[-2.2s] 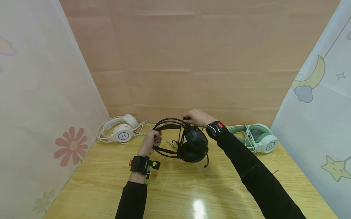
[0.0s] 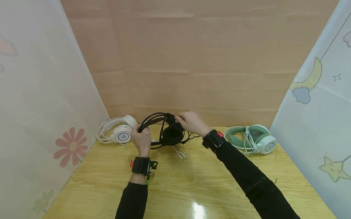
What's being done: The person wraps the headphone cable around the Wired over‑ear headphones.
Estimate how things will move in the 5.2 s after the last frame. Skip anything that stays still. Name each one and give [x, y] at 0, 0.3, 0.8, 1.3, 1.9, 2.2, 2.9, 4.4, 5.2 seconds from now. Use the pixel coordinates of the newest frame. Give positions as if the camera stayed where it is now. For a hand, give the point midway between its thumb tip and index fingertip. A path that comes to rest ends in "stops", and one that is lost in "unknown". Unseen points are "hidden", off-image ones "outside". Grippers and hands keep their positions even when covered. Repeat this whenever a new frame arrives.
black wired headphones: hidden [162, 128] [161, 126] [159, 122] [162, 120] [159, 118] [157, 114] [176, 129] [176, 131]

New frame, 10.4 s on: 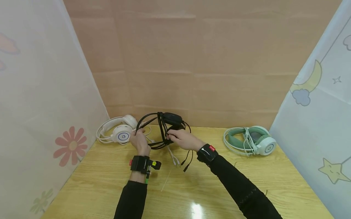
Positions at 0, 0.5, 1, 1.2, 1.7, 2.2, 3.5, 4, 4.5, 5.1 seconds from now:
black wired headphones: [162, 130] [164, 127] [165, 124] [164, 122] [158, 118] [160, 118] [177, 124] [178, 127] [177, 127] [182, 131]
left hand: [144, 132] [145, 133] [144, 135] [144, 135] [143, 136] [145, 137] [157, 137] [158, 139] [158, 138] [162, 138]
right hand: [170, 139] [169, 140] [172, 139] [174, 140] [181, 142] [185, 143] [187, 135] [189, 135] [197, 139] [198, 134]

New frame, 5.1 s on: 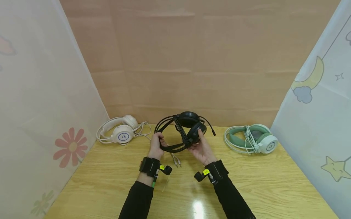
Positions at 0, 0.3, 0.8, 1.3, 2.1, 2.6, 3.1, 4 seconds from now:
black wired headphones: [182, 131] [186, 131] [188, 131] [191, 134] [203, 134] stops
left hand: [163, 138] [169, 135] [170, 135] [175, 134] [177, 135] [175, 133] [171, 134] [132, 135]
right hand: [199, 134] [202, 134] [204, 134] [203, 137] [212, 136] [214, 135] [218, 142] [190, 144]

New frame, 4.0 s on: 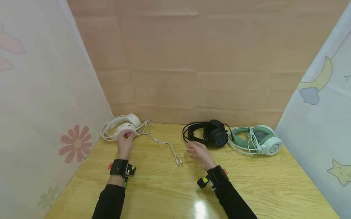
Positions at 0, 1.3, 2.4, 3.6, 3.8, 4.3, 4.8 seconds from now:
white wired headphones: [122, 127] [125, 132] [140, 139] [150, 131] [154, 129] [167, 129] [169, 132]
left hand: [135, 134] [131, 137] [123, 144] [130, 134] [135, 133] [149, 133] [153, 134]
right hand: [192, 144] [186, 155] [198, 157] [209, 139] [196, 137] [183, 136] [185, 135]

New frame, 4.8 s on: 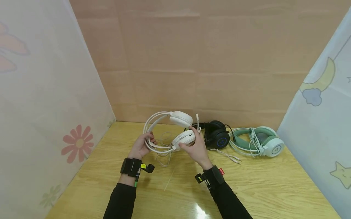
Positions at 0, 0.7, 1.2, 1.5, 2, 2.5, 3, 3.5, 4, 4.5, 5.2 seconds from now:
white wired headphones: [171, 132] [169, 134] [170, 133] [171, 133] [171, 135] [172, 138] [173, 134] [170, 127] [170, 124] [163, 124] [157, 123]
left hand: [154, 135] [152, 132] [148, 134] [147, 132] [148, 134] [151, 136] [150, 135] [149, 135] [149, 135] [143, 136] [138, 133]
right hand: [186, 136] [187, 137] [187, 136] [199, 130] [202, 123] [199, 118] [201, 119] [186, 135] [176, 137] [177, 141] [178, 142]

